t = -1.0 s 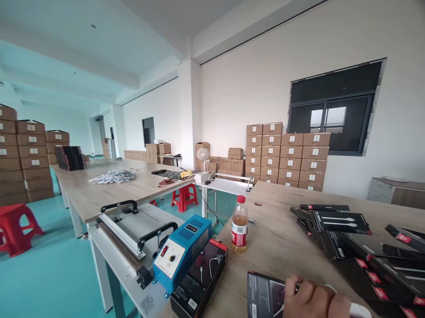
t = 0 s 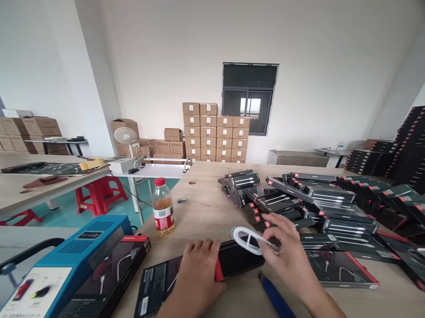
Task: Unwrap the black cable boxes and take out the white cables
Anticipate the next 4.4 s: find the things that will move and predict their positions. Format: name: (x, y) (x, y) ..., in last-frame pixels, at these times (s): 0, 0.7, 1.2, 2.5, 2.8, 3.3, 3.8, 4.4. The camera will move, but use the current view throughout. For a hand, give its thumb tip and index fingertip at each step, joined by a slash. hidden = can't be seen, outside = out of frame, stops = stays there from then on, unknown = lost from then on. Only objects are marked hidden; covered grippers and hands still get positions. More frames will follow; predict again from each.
black cable box: (186, 277) (182, 265) (217, 258) (235, 275) (238, 277) (235, 279) (233, 278) (231, 284)
coiled white cable: (249, 239) (237, 271) stops
left hand: (220, 277)/(224, 244) (207, 258)/(211, 224) (234, 267)/(231, 223) (221, 258)/(231, 252) (221, 256)/(231, 250) (219, 254)/(228, 257) (216, 247)/(226, 251) (215, 250)/(228, 255)
right hand: (262, 240)/(263, 244) (259, 232)/(251, 222) (241, 256)/(237, 240) (257, 263)/(259, 253) (260, 261)/(250, 254) (257, 264)/(245, 260) (254, 261)/(243, 258) (251, 271)/(244, 265)

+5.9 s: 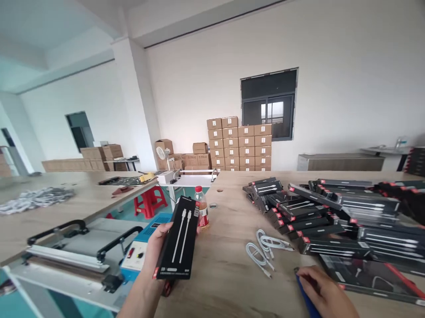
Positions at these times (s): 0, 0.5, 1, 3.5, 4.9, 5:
black cable box: (179, 239) (168, 251) hidden (170, 246) stops
blue utility knife: (307, 296) (312, 308) (311, 304) (373, 269) (254, 235) (255, 233)
black cable box: (372, 278) (372, 278) (372, 278) (245, 220) (238, 222) (240, 224)
left hand: (178, 224)/(193, 215) (182, 246)/(181, 226) unknown
right hand: (298, 276)/(295, 279) (301, 278)/(297, 283) (305, 292)/(293, 264) (368, 273)/(367, 267) (260, 242)/(254, 228) (261, 240)/(256, 227)

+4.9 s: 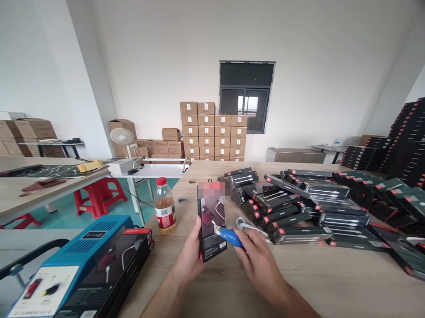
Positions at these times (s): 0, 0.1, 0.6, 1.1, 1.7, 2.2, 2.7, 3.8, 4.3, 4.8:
blue utility knife: (232, 238) (233, 235) (232, 238) (231, 240) (234, 239) (233, 238) (238, 235) (234, 239) (240, 233) (232, 243)
black cable box: (212, 221) (214, 223) (210, 221) (211, 221) (211, 222) (213, 225) (216, 226) (214, 225) (217, 226) (205, 226)
left hand: (204, 216)/(220, 215) (206, 216)/(221, 216) (200, 216)/(219, 217) (202, 217)/(219, 219) (202, 216)/(221, 220) (205, 216)/(221, 221) (206, 218)/(227, 224) (205, 218)/(224, 223) (209, 218)/(227, 221) (196, 214)/(217, 219)
right hand: (239, 245)/(232, 229) (240, 243)/(234, 227) (239, 245)/(232, 229) (239, 246)/(231, 230) (242, 245)/(233, 229) (241, 245)/(233, 229) (246, 242)/(239, 226) (244, 245)/(234, 228) (248, 241)/(242, 225) (241, 249)/(232, 234)

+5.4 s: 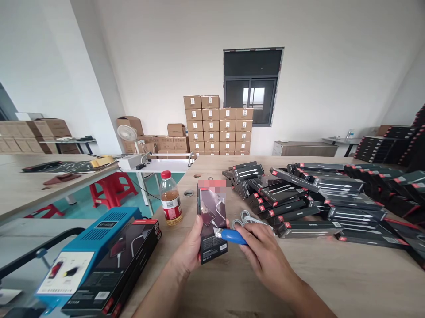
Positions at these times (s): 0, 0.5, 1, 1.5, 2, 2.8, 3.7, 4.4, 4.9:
blue utility knife: (234, 236) (235, 237) (238, 230) (228, 243) (239, 231) (237, 229) (239, 230) (348, 251) outside
black cable box: (212, 221) (213, 221) (222, 229) (234, 244) (210, 215) (215, 218) (228, 245) (228, 243) (228, 241)
left hand: (203, 208)/(223, 220) (202, 210)/(223, 221) (209, 209)/(232, 223) (225, 217)/(247, 238) (211, 219)/(215, 204) (233, 238)/(233, 223) (231, 250)/(240, 239) unknown
right hand: (243, 243)/(234, 226) (243, 242)/(233, 226) (246, 238)/(239, 222) (244, 247)/(234, 229) (239, 239)/(234, 224) (239, 231)/(235, 220) (242, 239)/(237, 225) (345, 268)/(337, 251) (272, 230)/(280, 234)

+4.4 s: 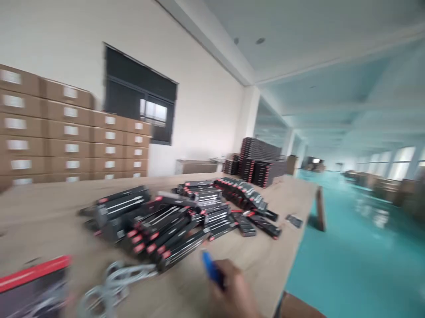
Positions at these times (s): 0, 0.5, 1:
blue utility knife: (212, 269) (245, 296) (245, 296)
right hand: (215, 285)/(210, 271) (144, 296)/(158, 293) (131, 280)/(148, 300)

